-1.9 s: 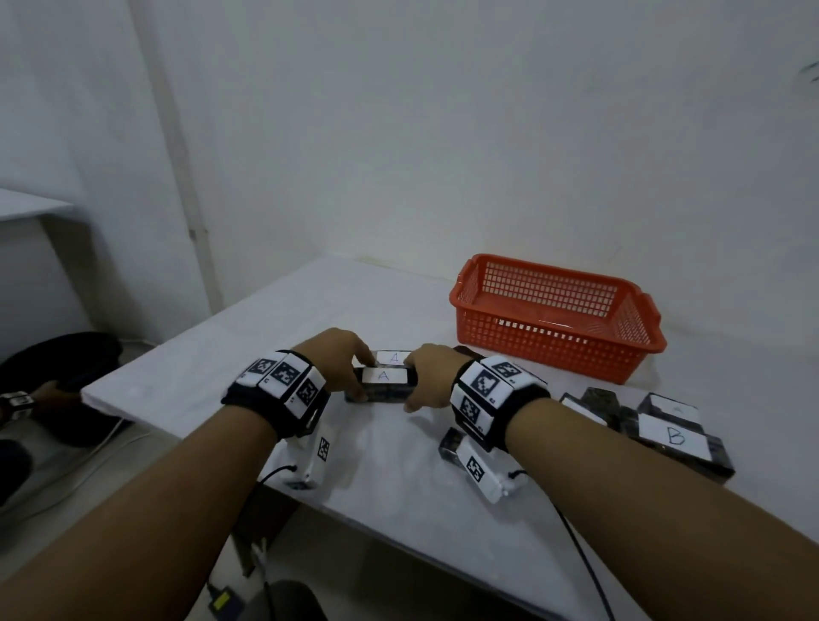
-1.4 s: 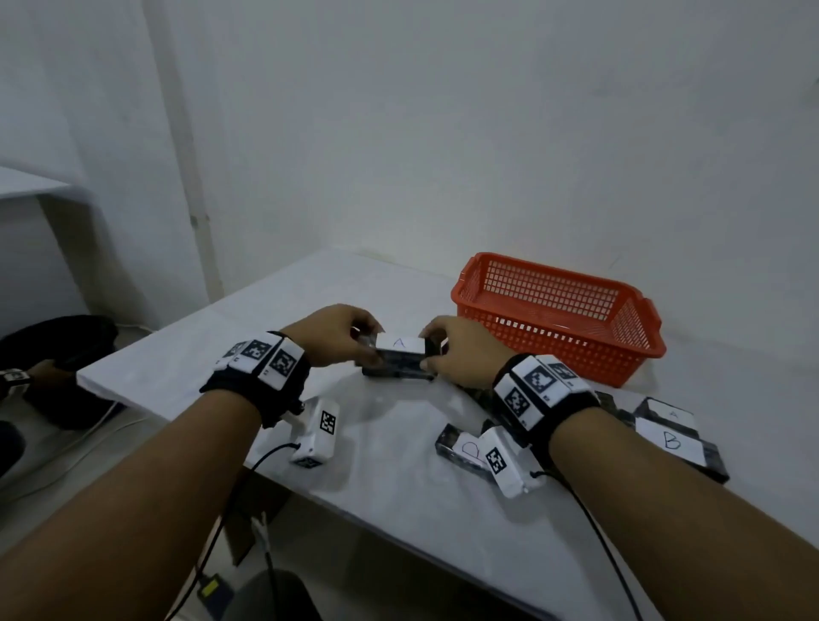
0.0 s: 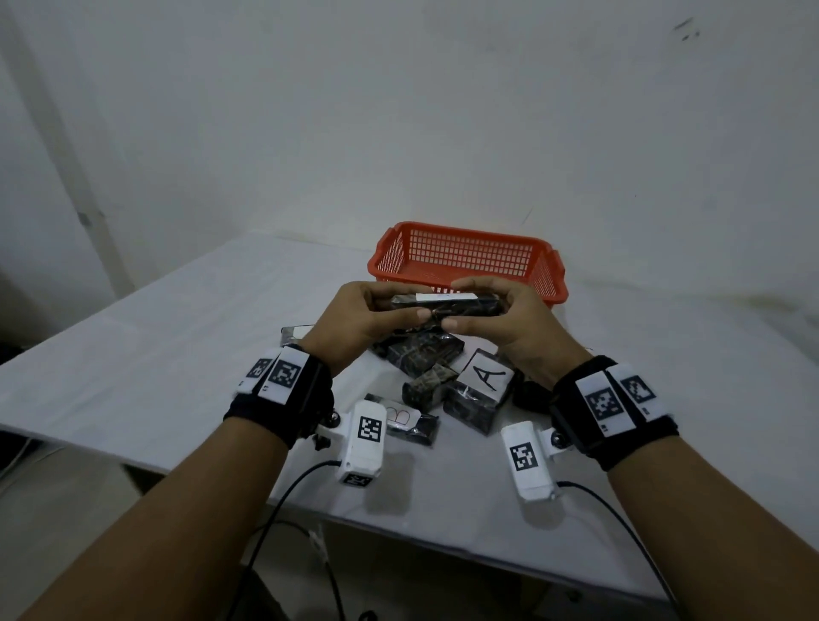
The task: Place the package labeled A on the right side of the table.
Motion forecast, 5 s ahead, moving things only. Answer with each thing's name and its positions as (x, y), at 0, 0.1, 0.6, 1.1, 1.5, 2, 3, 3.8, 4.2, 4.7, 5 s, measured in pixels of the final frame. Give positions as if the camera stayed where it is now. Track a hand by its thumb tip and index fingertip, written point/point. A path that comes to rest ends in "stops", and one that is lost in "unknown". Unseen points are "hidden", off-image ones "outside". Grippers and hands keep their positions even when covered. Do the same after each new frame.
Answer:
long dark wrapped package labeled A: (443, 303) (441, 306) (445, 303) (444, 301) (449, 316) (443, 312) (447, 308) (454, 321) (457, 313) stops
left hand: (423, 318)/(429, 293) (419, 315)/(424, 291) (427, 319)/(426, 286) (423, 328)/(426, 285) (428, 306)/(433, 297) (425, 313)/(430, 301) (424, 329)/(427, 288) (438, 323)/(441, 304) (437, 317)/(440, 296) (439, 320)/(442, 295) (433, 335)/(437, 293)
right hand: (451, 326)/(455, 293) (457, 332)/(459, 297) (458, 318)/(459, 292) (458, 320)/(452, 297) (461, 328)/(457, 298) (466, 320)/(460, 297) (474, 303)/(459, 295) (465, 316)/(460, 307) (475, 309)/(468, 298) (471, 318)/(470, 298) (483, 310)/(472, 310)

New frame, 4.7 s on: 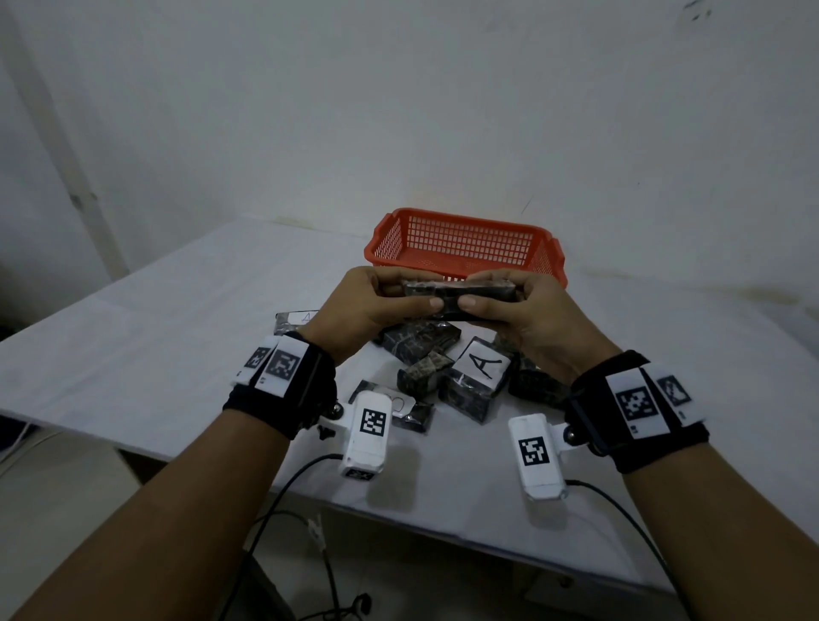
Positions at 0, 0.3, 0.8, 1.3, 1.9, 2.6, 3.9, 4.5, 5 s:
long dark wrapped package labeled A: (458, 297) (452, 300) (461, 304) (459, 303) (456, 295) (475, 285) (479, 308) stops
left hand: (434, 306)/(438, 281) (428, 321)/(432, 279) (440, 302)/(447, 289) (437, 306)/(443, 287) (433, 313)/(436, 278) (463, 306)/(467, 275) (468, 308)/(481, 295) (475, 308)/(484, 299) (481, 324)/(478, 293)
right hand: (466, 304)/(466, 284) (479, 296)/(468, 297) (476, 297)/(471, 287) (473, 307)/(469, 288) (479, 300)/(475, 278) (473, 282)/(452, 287) (484, 306)/(462, 293) (479, 325)/(463, 297) (486, 328)/(467, 293)

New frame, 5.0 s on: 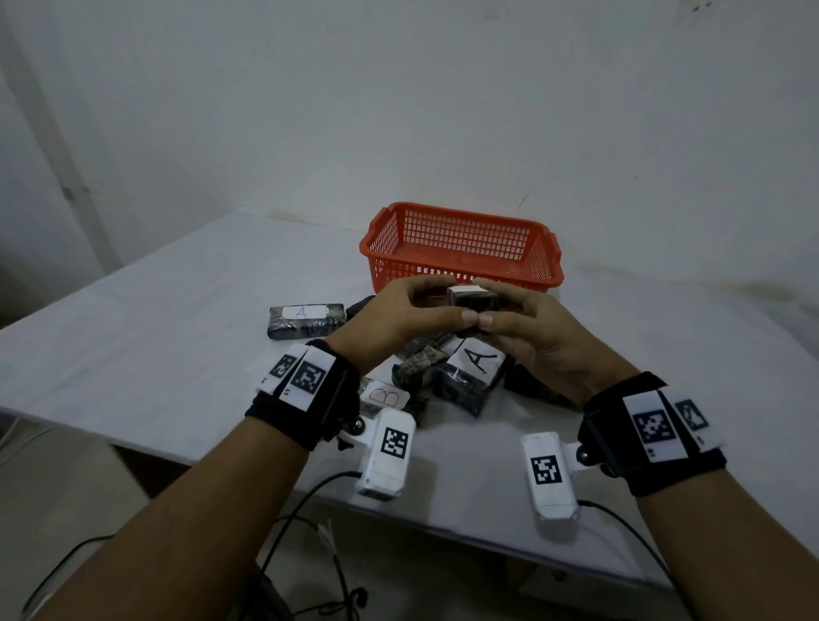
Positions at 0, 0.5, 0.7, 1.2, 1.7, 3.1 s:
long dark wrapped package labeled A: (471, 303) (468, 305) (462, 312) (473, 303) (476, 313) (480, 325)
left hand: (475, 318)/(473, 287) (478, 309)/(452, 254) (458, 290)/(454, 267) (474, 307)/(468, 268) (477, 299)/(469, 320) (472, 352)/(469, 298)
right hand: (480, 322)/(461, 288) (474, 305)/(461, 290) (467, 319)/(466, 279) (483, 281)/(465, 291) (477, 300)/(465, 300) (487, 341)/(478, 299)

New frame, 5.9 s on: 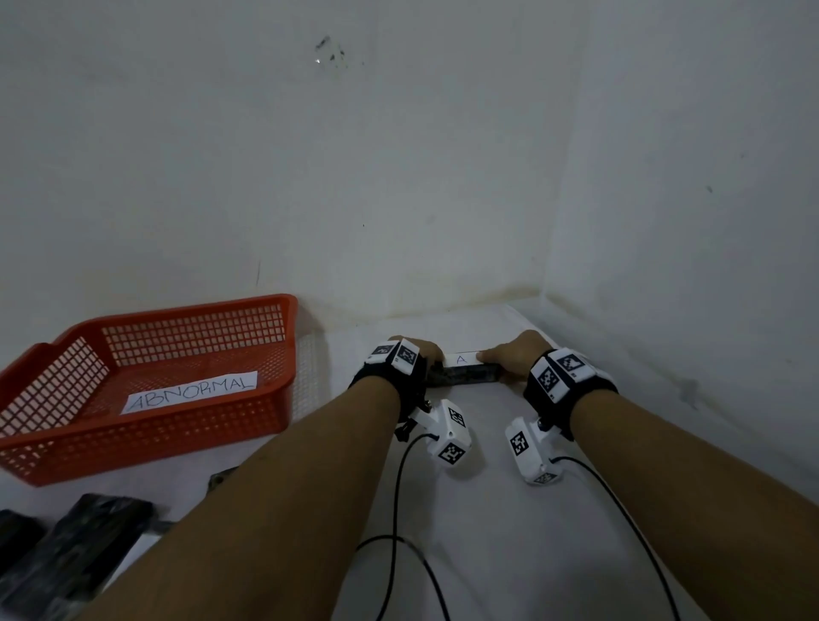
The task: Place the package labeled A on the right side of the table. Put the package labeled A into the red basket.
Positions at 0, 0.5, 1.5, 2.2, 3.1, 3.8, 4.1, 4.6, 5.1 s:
flat wide dark wrapped package labeled A: (79, 548) (79, 548) (79, 548) (141, 501) (137, 482) (129, 447) (137, 452) (136, 436) (129, 441)
left hand: (441, 368)/(437, 366) (435, 332)/(412, 342) (5, 557)/(27, 518) (88, 569)/(50, 576) (64, 565)/(65, 514) (32, 539)/(59, 476) (29, 522)/(63, 480) (19, 519)/(52, 478) (11, 523)/(51, 473)
right hand: (475, 354)/(500, 364) (477, 349)/(501, 320) outside/(45, 505) (115, 555)/(133, 522) (90, 546)/(113, 476) (59, 519)/(82, 440) (48, 537)/(85, 451) (76, 495)/(92, 437) (31, 538)/(59, 451)

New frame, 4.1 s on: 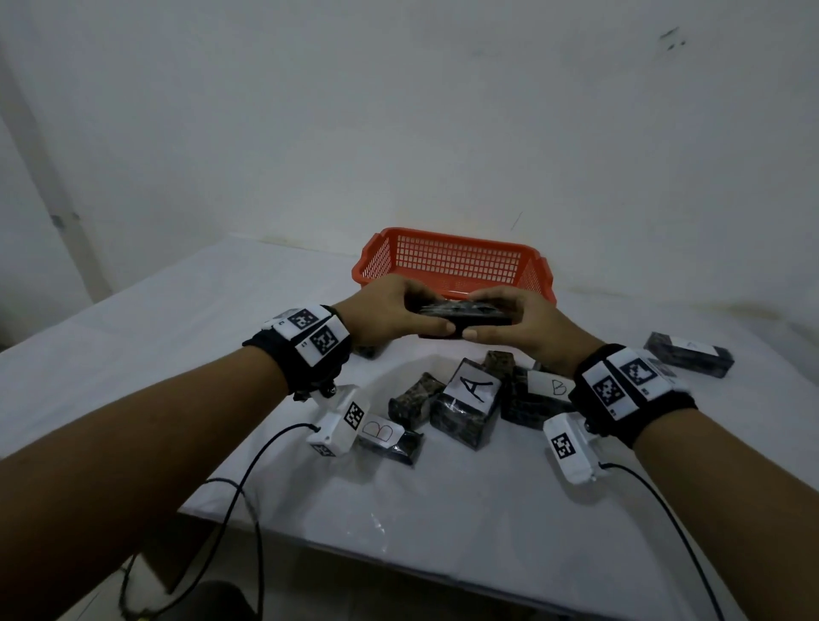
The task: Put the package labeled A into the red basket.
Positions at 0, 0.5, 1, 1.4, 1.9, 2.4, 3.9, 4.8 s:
left hand: (451, 325)/(449, 313) (446, 322)/(445, 309) (449, 321)/(447, 306) (446, 337)/(447, 279) (448, 310)/(453, 297) (439, 308)/(441, 306) (443, 316)/(443, 300) (438, 343)/(438, 281)
right hand: (468, 335)/(466, 301) (477, 320)/(473, 294) (468, 331)/(463, 294) (466, 300)/(462, 297) (474, 298)/(471, 297) (468, 317)/(466, 294) (468, 316)/(466, 300) (479, 305)/(471, 309)

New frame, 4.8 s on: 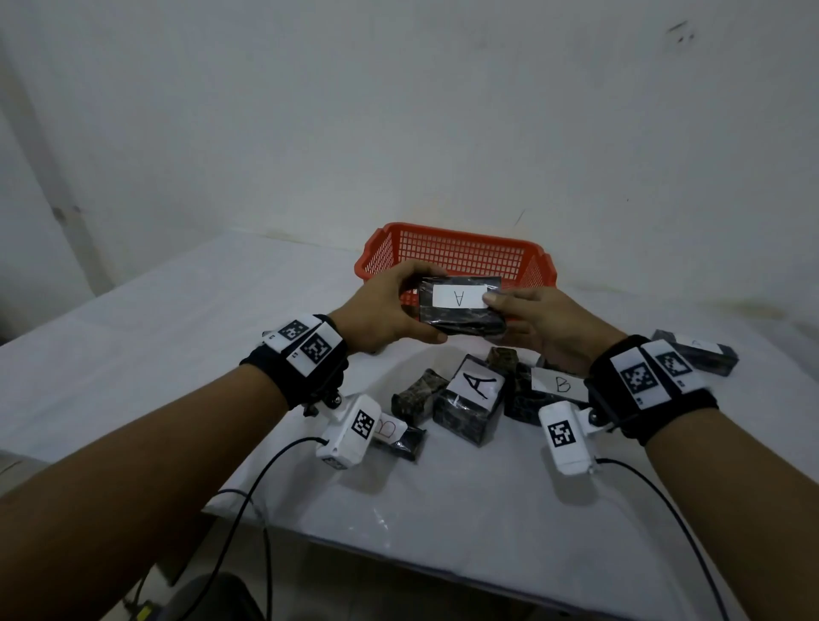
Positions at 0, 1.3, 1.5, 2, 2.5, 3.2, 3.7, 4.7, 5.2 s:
flat wide dark wrapped package labeled A: (461, 305) (467, 316) (459, 307) (470, 301) (473, 305) (473, 318) (475, 318) (478, 300) (476, 301)
left hand: (442, 339)/(441, 276) (447, 320)/(449, 299) (433, 322)/(435, 300) (462, 300)/(465, 296) (461, 305)/(461, 307) (462, 321)/(468, 316) (467, 351)/(458, 282) (477, 305)/(470, 317) (472, 297)/(471, 306)
right hand: (483, 301)/(474, 305) (470, 308)/(469, 295) (478, 280)/(466, 295) (478, 293)/(467, 299) (482, 305)/(470, 303) (474, 325)/(470, 309) (481, 300)/(476, 308) (488, 291)/(475, 298) (489, 309)/(474, 298)

